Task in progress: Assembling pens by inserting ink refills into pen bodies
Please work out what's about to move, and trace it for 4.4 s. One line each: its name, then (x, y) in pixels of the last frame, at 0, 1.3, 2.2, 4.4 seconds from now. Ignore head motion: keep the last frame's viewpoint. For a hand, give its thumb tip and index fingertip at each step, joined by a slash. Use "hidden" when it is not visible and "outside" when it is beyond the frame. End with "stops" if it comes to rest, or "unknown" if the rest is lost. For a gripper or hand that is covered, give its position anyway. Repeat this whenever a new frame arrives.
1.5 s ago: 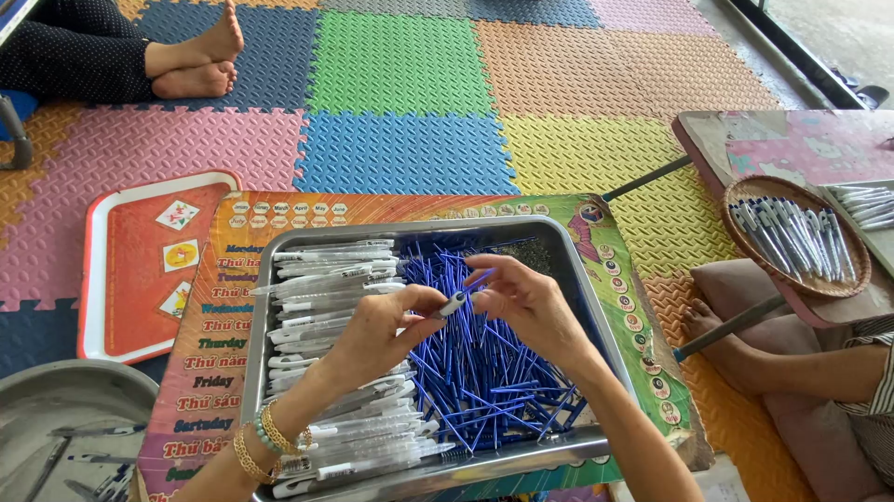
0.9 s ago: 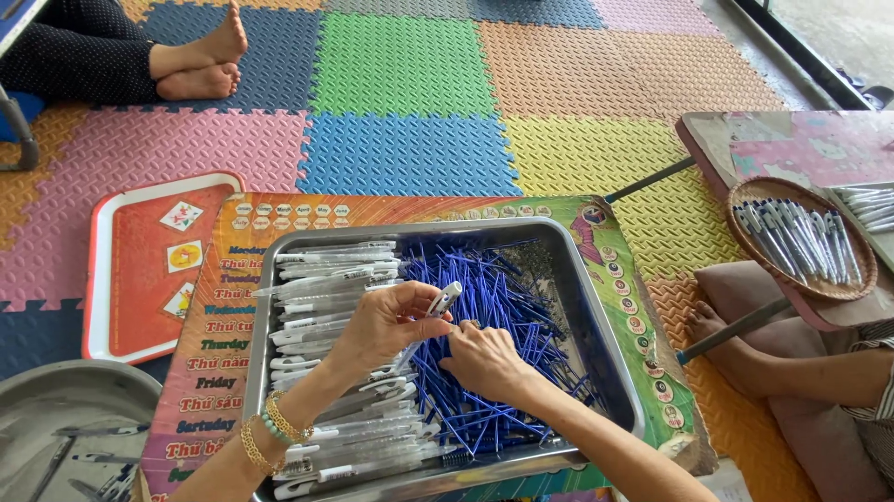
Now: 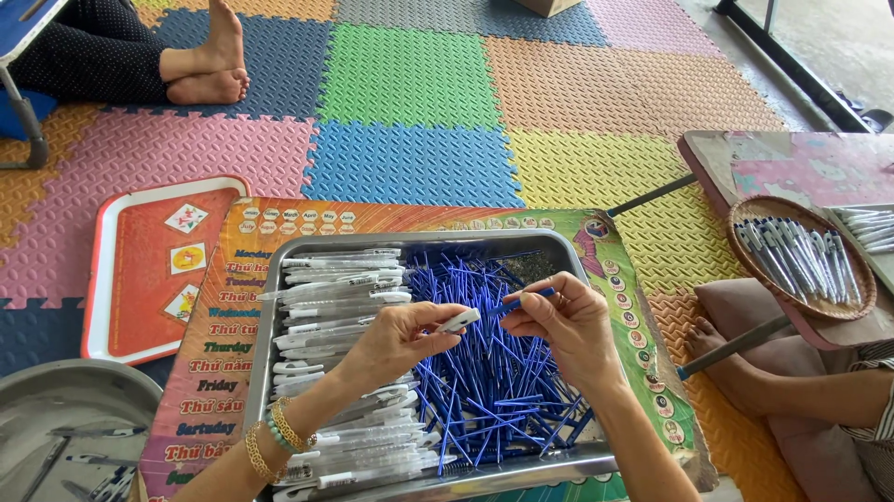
left hand: (458, 339)/(466, 308) (464, 335)/(468, 311) (462, 329)/(464, 301) (83, 352)/(56, 331)
right hand: (529, 296)/(529, 293) (507, 310)/(498, 299) (494, 303)/(511, 279) (531, 297)/(534, 298)

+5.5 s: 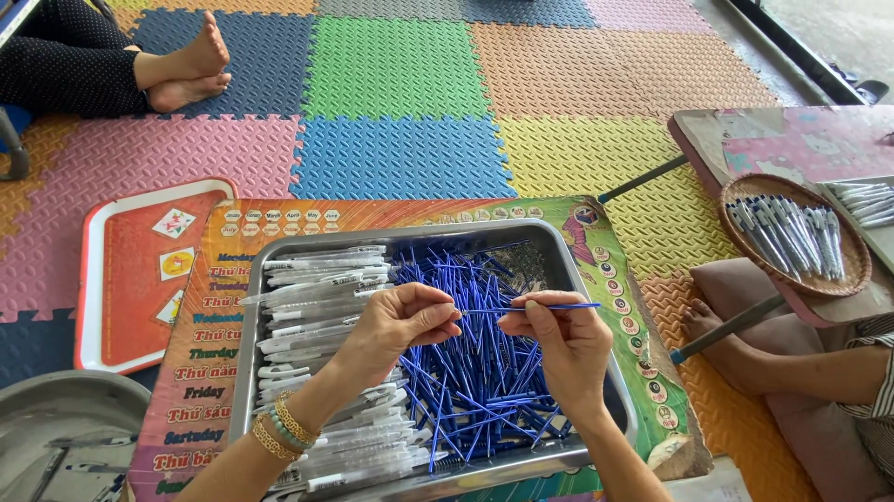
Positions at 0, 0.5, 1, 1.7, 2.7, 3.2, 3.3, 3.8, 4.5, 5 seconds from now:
blue ink refill: (531, 308) (531, 311) (524, 320) (508, 323) hidden hidden hidden hidden hidden hidden
white and clear pen body: hidden hidden hidden hidden (416, 306) (419, 308) (421, 309) (423, 310) (439, 310) (433, 312)
dark blue pen plunger: hidden hidden hidden hidden hidden hidden hidden hidden (476, 299) (479, 328)
left hand: (450, 306)/(454, 300) (447, 313)/(451, 304) (453, 319)/(459, 309) (366, 337)/(365, 316) (419, 317)/(426, 291) (424, 320)/(428, 291) (428, 321)/(432, 291) (427, 326)/(431, 297) (451, 330)/(455, 301) (445, 328)/(447, 302)
right hand: (537, 308)/(534, 305) (535, 309)/(532, 303) (501, 319)/(496, 315) (483, 324)/(473, 321) (474, 311)/(472, 307) (487, 322)/(483, 309) (474, 315)/(474, 295) (486, 292)/(489, 290) (496, 285)/(502, 281) (468, 333)/(456, 315)

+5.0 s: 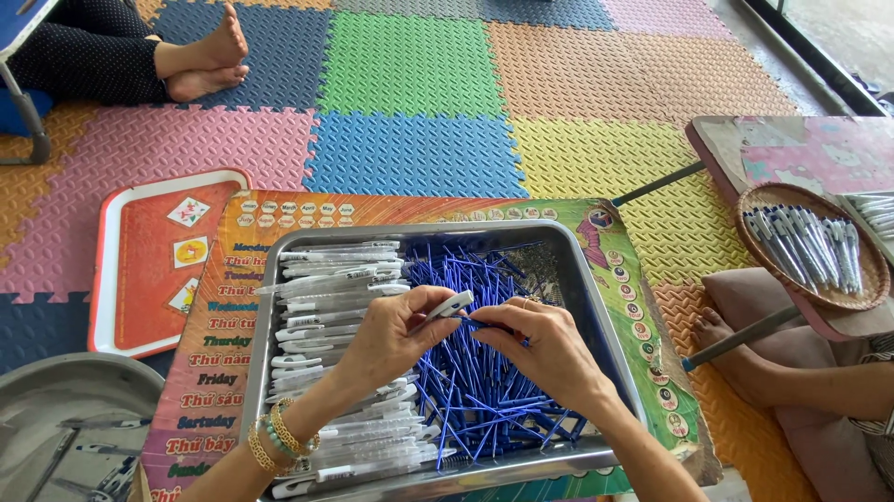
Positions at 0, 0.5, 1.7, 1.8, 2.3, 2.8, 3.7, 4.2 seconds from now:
white and clear pen body: (446, 308) (444, 310) (453, 321) (451, 319) (462, 322) (469, 327) (483, 322) (468, 325)
dark blue pen plunger: (492, 326) (513, 297) (502, 304) (499, 304) (498, 312) (504, 312) (516, 314) (538, 302)
left hand: (457, 325)/(460, 299) (453, 324)/(458, 304) (459, 339)/(468, 316) (459, 336)/(466, 312) (465, 341)/(474, 315) (474, 345)/(484, 318) (481, 343)/(496, 310) (469, 344)/(480, 309)
right hand: (480, 330)/(469, 312) (532, 301)/(532, 289) (487, 314)/(510, 280) (506, 311)/(510, 287) (500, 312)/(497, 304) (504, 328)/(496, 318) (522, 314)/(515, 308) (579, 291)/(564, 286)

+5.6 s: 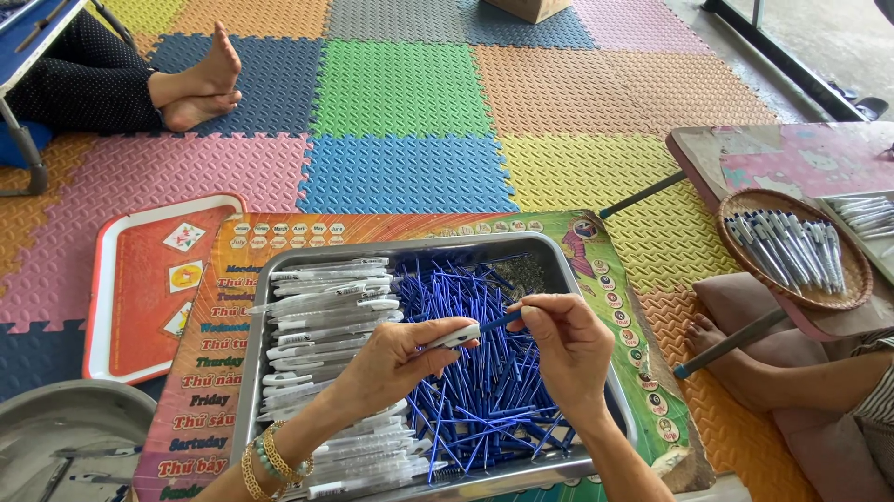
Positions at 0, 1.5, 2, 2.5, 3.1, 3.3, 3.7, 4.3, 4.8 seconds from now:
white and clear pen body: (453, 337) (448, 337) (25, 401) hidden hidden hidden hidden hidden hidden
dark blue pen plunger: (503, 321) hidden (31, 375) hidden hidden hidden hidden hidden hidden
blue ink refill: hidden hidden hidden hidden hidden hidden hidden (490, 246) (506, 281)
left hand: (457, 358)/(475, 320) (451, 357)/(469, 326) (60, 377)/(67, 359) (107, 412)/(60, 384) (290, 332)/(292, 301) (367, 326)/(371, 298) (475, 305)/(476, 272) (410, 278)/(409, 271) (426, 289)/(427, 283)
right hand: (527, 311)/(526, 303) (485, 346)/(469, 315) (532, 291)/(529, 282) (520, 268)/(504, 253) (526, 270)/(524, 269) (525, 267)/(525, 261) (475, 288)/(472, 279) (485, 252)/(487, 248) (504, 282)/(513, 278)

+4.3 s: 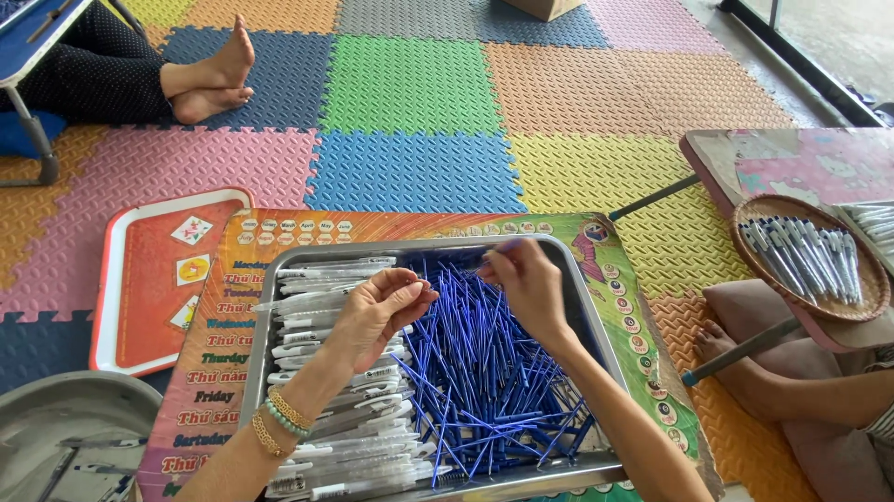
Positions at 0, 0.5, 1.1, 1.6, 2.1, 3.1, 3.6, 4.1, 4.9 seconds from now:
blue ink refill: (500, 252) (516, 291) (526, 295) (501, 303) (504, 311) hidden hidden hidden hidden
white and clear pen body: hidden hidden hidden hidden (421, 321) (424, 297) (438, 314) (443, 324) (434, 325)
dark blue pen plunger: hidden hidden hidden hidden hidden (441, 315) (469, 306) (501, 297) (492, 304)
left hand: (418, 285)/(417, 277) (434, 296)/(435, 290) (368, 312)/(369, 293) (372, 320)/(372, 308) (407, 332)/(414, 322) (426, 331)/(426, 310) (436, 338)/(443, 324) (435, 344)/(446, 314) (428, 344)/(442, 317)
right hand: (494, 259)/(496, 254) (514, 292)/(524, 288) (528, 295)/(538, 290) (503, 304)/(511, 298) (497, 312)/(505, 307) (471, 315)/(465, 310) (482, 325)/(477, 299) (512, 298)/(506, 278) (505, 303)/(496, 288)

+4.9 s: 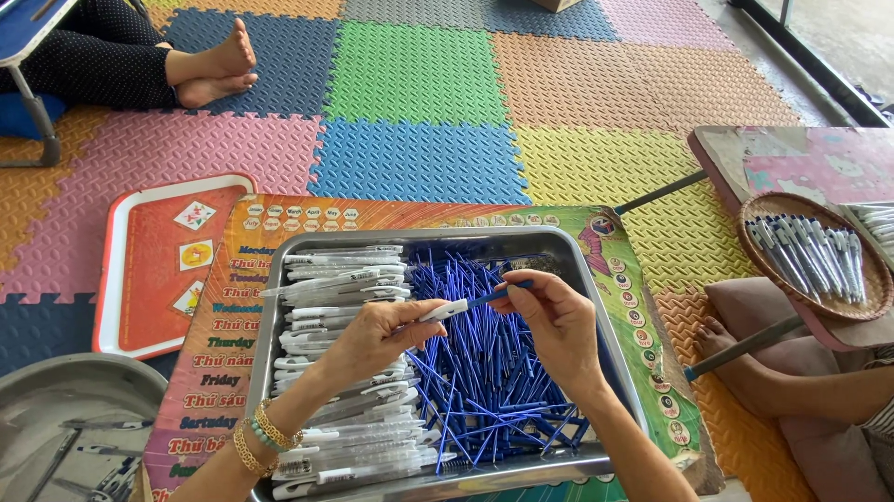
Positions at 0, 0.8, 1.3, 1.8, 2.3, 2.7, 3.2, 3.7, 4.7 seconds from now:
white and clear pen body: (441, 312) (449, 319) (454, 313) (445, 302) (54, 402) hidden hidden hidden hidden
dark blue pen plunger: (501, 293) (499, 298) (497, 296) (246, 341) (64, 374) hidden hidden hidden hidden
left hand: (435, 331)/(449, 305) (441, 336)/(456, 309) (446, 333)/(462, 307) (430, 324)/(443, 295) (63, 402)/(51, 393) (91, 388)/(66, 371) (263, 316)/(262, 285) (434, 324)/(446, 307) (498, 320)/(501, 305)
right hand: (515, 292)/(506, 277) (488, 302)/(496, 281) (488, 304)/(504, 274) (509, 303)/(506, 266) (444, 342)/(453, 350) (472, 293)/(468, 295) (542, 276)/(547, 284) (549, 281)/(554, 282) (528, 299)/(521, 294)

